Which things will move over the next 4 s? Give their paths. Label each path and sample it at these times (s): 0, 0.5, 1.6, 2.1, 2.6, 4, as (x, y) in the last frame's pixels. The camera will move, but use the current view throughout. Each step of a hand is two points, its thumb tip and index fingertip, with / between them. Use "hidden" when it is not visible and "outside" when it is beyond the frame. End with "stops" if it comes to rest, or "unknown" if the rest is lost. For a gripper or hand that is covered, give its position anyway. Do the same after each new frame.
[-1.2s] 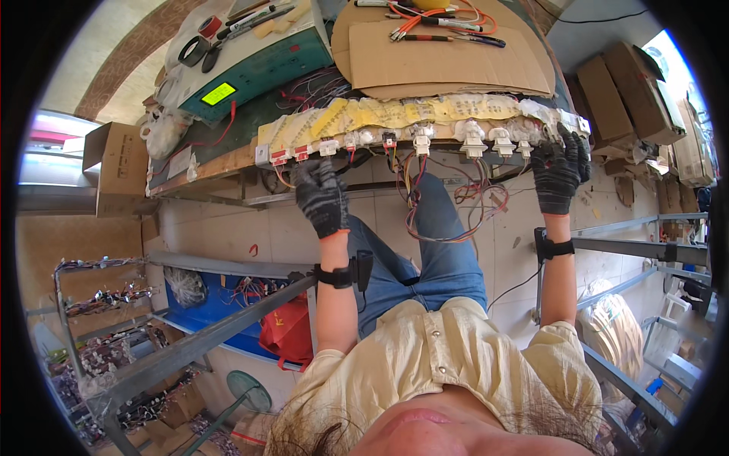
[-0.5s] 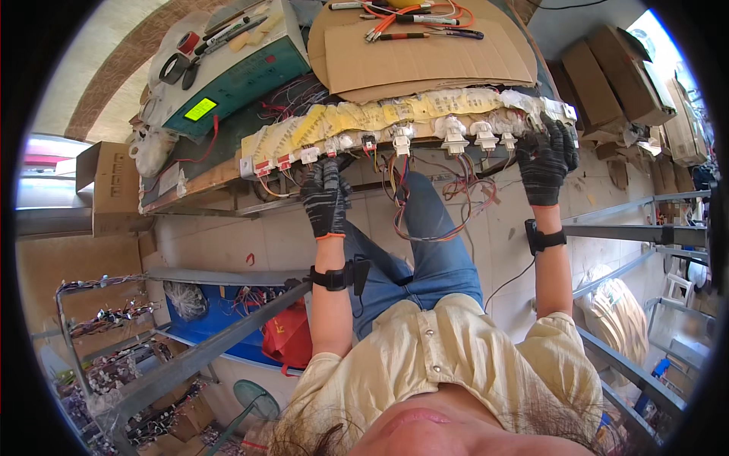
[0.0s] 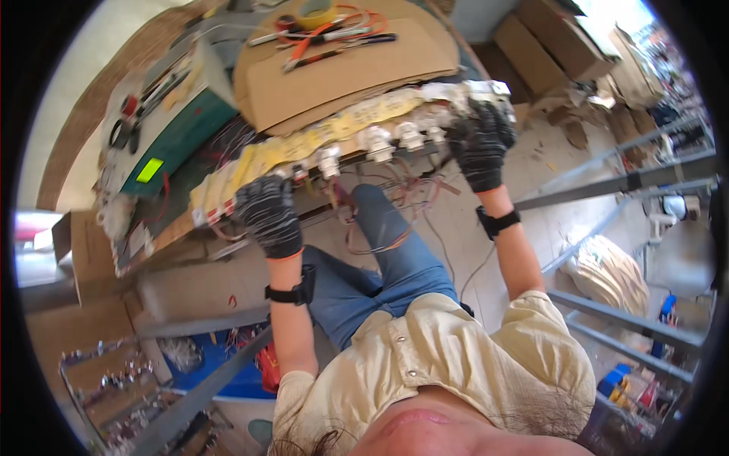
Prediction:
multicolored wire harness: (374, 211) (379, 203) (357, 183) (343, 197) (361, 198) (375, 194)
left hand: (288, 186)/(279, 181) (283, 189)/(273, 177) (477, 131)/(470, 122) (431, 197)/(429, 202) (481, 175)/(481, 174) (485, 166)/(496, 156)
right hand: (455, 131)/(463, 115) (455, 141)/(462, 132) (502, 76)/(491, 41) (183, 135)/(160, 109) (180, 135)/(159, 109) (204, 112)/(170, 89)

